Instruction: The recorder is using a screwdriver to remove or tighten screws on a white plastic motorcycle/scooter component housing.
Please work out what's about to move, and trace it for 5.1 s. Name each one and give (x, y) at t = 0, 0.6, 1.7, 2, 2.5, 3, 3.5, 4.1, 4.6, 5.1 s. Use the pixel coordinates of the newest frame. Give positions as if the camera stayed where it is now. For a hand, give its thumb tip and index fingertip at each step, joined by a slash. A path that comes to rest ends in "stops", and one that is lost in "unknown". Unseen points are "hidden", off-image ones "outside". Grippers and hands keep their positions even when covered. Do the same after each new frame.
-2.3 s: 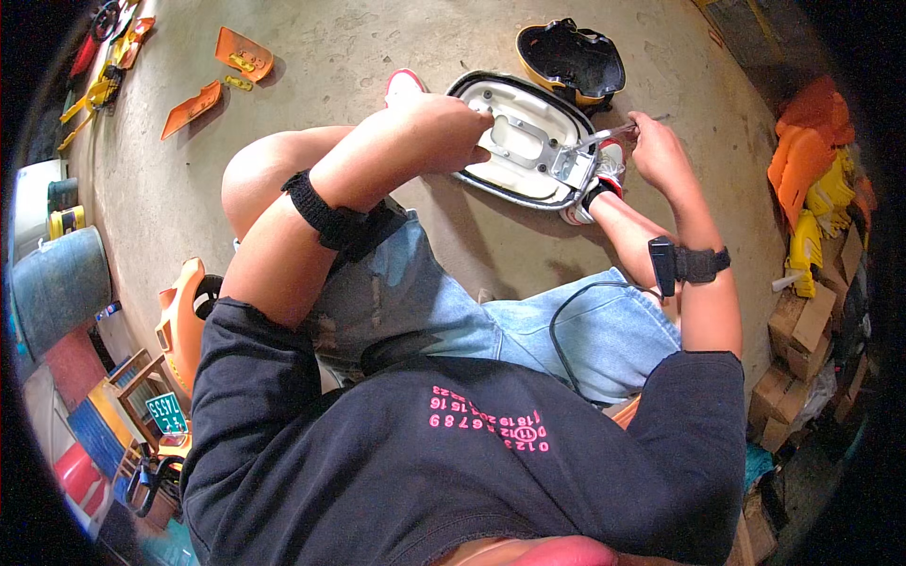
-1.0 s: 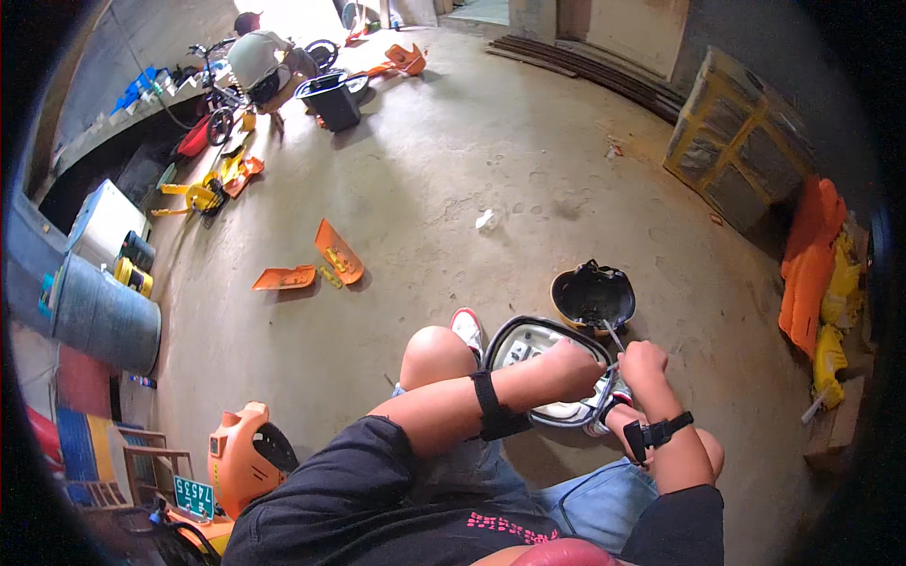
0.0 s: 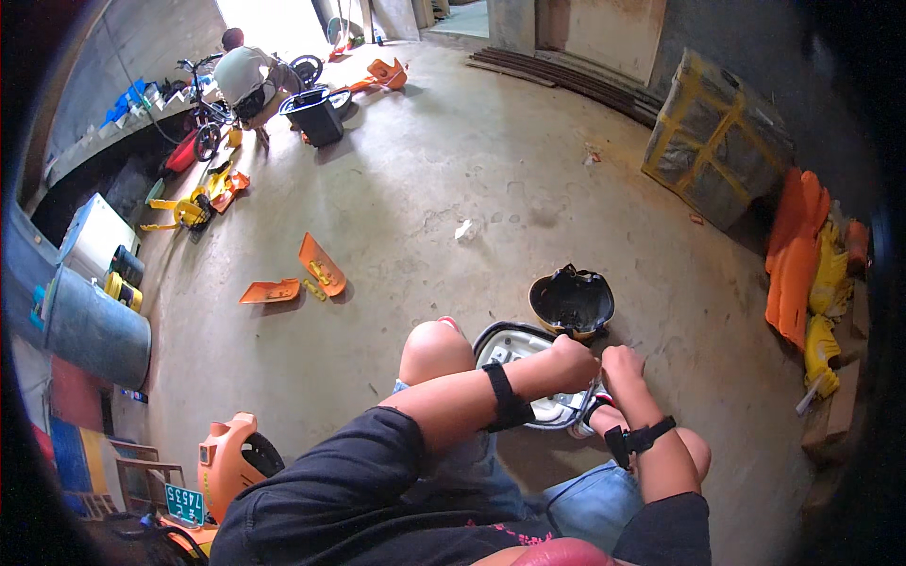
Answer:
right hand: (604, 363)/(610, 364) (601, 365)/(612, 354) (602, 353)/(601, 348) (598, 353)/(599, 349) (596, 362)/(606, 362) (600, 358)/(597, 345) (600, 359)/(598, 350) (593, 358)/(600, 357) (590, 359)/(596, 328) (600, 366)/(594, 356)

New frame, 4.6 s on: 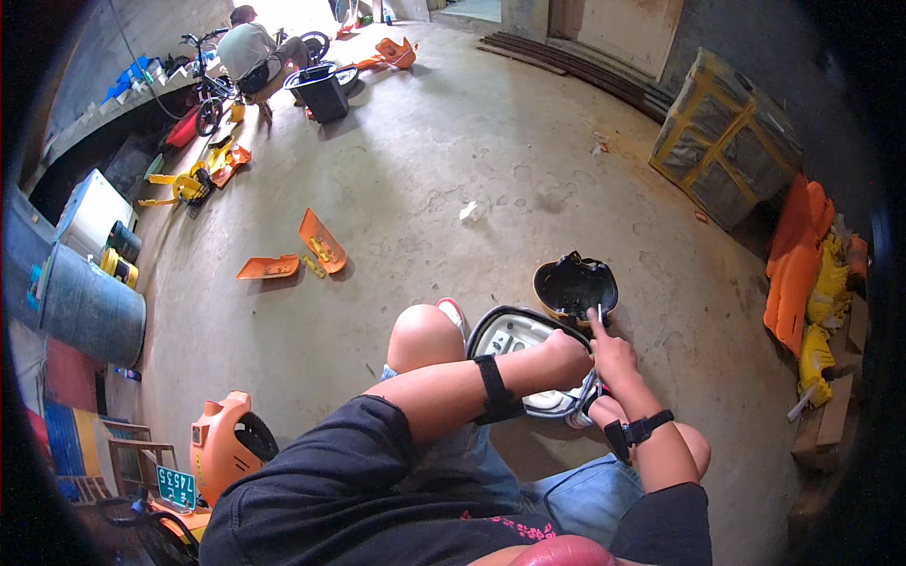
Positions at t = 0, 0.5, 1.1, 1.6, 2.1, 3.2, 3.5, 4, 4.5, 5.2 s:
right hand: (594, 348)/(602, 317) (603, 355)/(598, 345) (594, 344)/(592, 342) (601, 352)/(618, 338) (599, 351)/(594, 332) (597, 350)/(610, 343) (602, 346)/(602, 320) (607, 352)/(604, 346) (596, 354)/(599, 342) (580, 355)/(607, 362)

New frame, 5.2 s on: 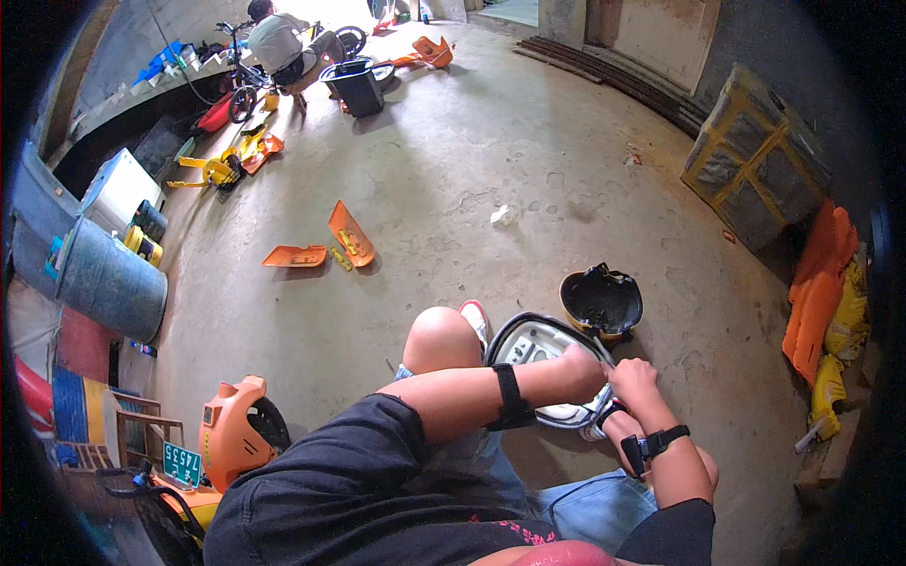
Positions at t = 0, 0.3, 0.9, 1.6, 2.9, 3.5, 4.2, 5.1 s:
metal T-handle socket wrench: (609, 359) (624, 354) (621, 346) (629, 361) (612, 362) (616, 353) (593, 367) (614, 363)
left hand: (582, 398)/(586, 384) (584, 399)/(587, 385) (586, 397)/(590, 383) (591, 401)/(591, 394) (609, 338)/(610, 327) (608, 313)/(605, 308) (613, 337)/(612, 333) (599, 341)/(601, 336)
right hand: (601, 368)/(627, 377) (618, 345)/(619, 379) (614, 344)/(607, 352) (635, 340)/(618, 348) (602, 376)/(612, 384) (616, 344)/(610, 358) (601, 356)/(599, 344) (616, 364)/(605, 345)

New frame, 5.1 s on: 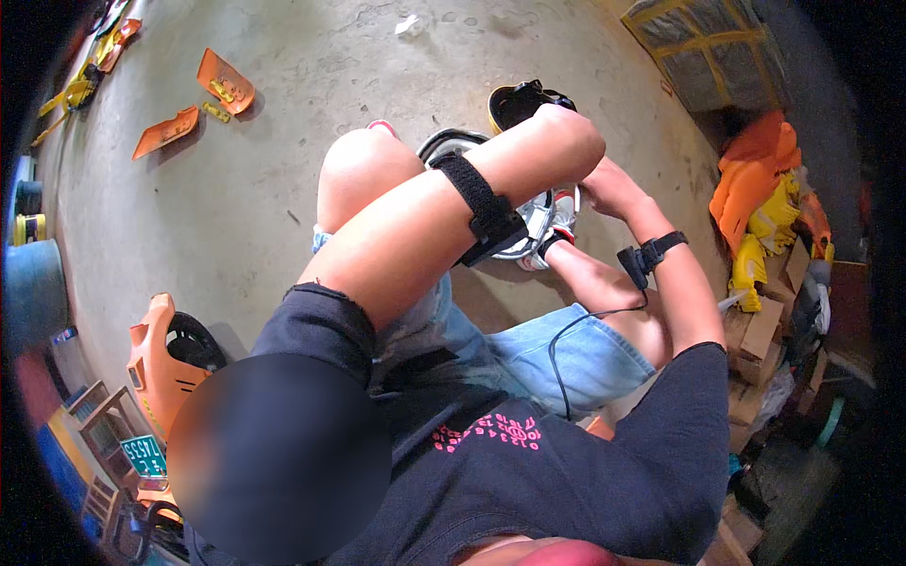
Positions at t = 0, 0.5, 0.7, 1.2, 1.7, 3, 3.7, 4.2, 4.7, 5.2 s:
metal T-handle socket wrench: (576, 195) (567, 201) (563, 203) (557, 202) (557, 193) (562, 203) (555, 188) (566, 191) (562, 190) (568, 199)
left hand: (567, 170)/(566, 164) (562, 172)/(555, 166) (561, 173)/(555, 165) (556, 163)/(551, 161) (558, 161)/(553, 156) (543, 191)/(539, 188) (537, 181)/(530, 181) (549, 174)/(540, 175) (556, 170)/(548, 167) (566, 176)/(558, 175)
right hand: (570, 194)/(558, 172) (569, 200)/(568, 194) (566, 206)/(571, 202) (549, 202)/(565, 199) (549, 194)/(560, 196) (545, 209)/(556, 204) (565, 200)/(573, 204) (587, 191)/(579, 211) (571, 195)/(566, 217) (553, 200)/(556, 218)

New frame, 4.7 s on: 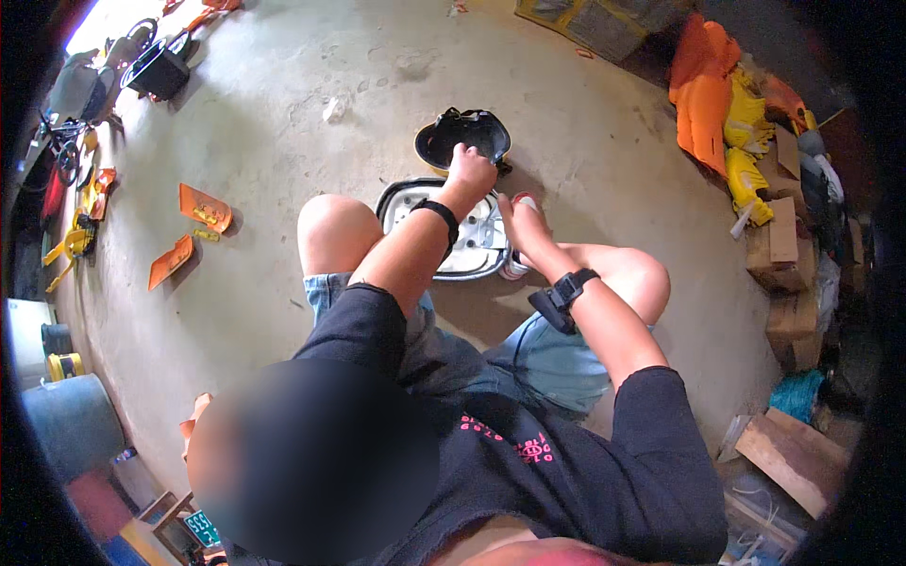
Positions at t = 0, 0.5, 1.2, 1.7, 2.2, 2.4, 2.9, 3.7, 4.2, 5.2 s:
metal T-handle socket wrench: (497, 194) (508, 199) (502, 205) (497, 187) (492, 194) (484, 189) (507, 188) (513, 205) (503, 208) (498, 187)
left hand: (485, 179)/(478, 179) (494, 180)/(488, 182) (511, 178)/(520, 163) (500, 213)/(497, 217) (493, 213)/(489, 205) (483, 202)/(479, 197) (489, 183)/(488, 178) (500, 199)/(493, 195) (493, 193)/(491, 190) (490, 160)/(477, 144)
right hand: (501, 194)/(511, 216) (495, 206)/(509, 221) (482, 203)/(482, 218) (512, 212)/(507, 209) (495, 194)/(501, 188) (487, 187)/(493, 184) (520, 188)/(525, 193) (501, 206)/(517, 211) (489, 205)/(491, 216) (490, 188)/(492, 212)

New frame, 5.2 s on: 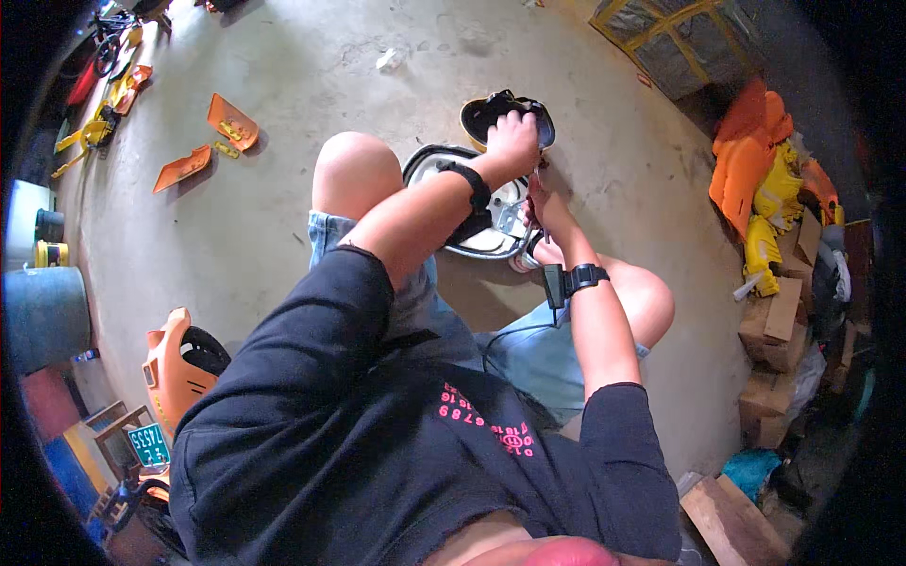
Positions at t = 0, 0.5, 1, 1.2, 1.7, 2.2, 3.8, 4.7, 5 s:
metal T-handle socket wrench: (537, 175) (530, 194) (533, 187) (534, 183) (537, 175) (531, 189) (516, 191) (533, 189) (529, 193)
left hand: (536, 147)/(527, 129) (541, 165)/(525, 148) (547, 175)/(543, 161) (531, 188)/(535, 172) (532, 219)/(522, 214) (515, 235)/(512, 230) (508, 213)/(506, 210) (518, 185)/(517, 184) (520, 188)/(515, 185)
right hand: (529, 173)/(524, 197) (525, 180)/(521, 192) (528, 177)/(523, 176) (524, 175)/(517, 186) (527, 176)/(526, 191) (539, 174)/(536, 171) (519, 185)/(530, 190) (537, 186)/(541, 192) (534, 201)/(540, 196)

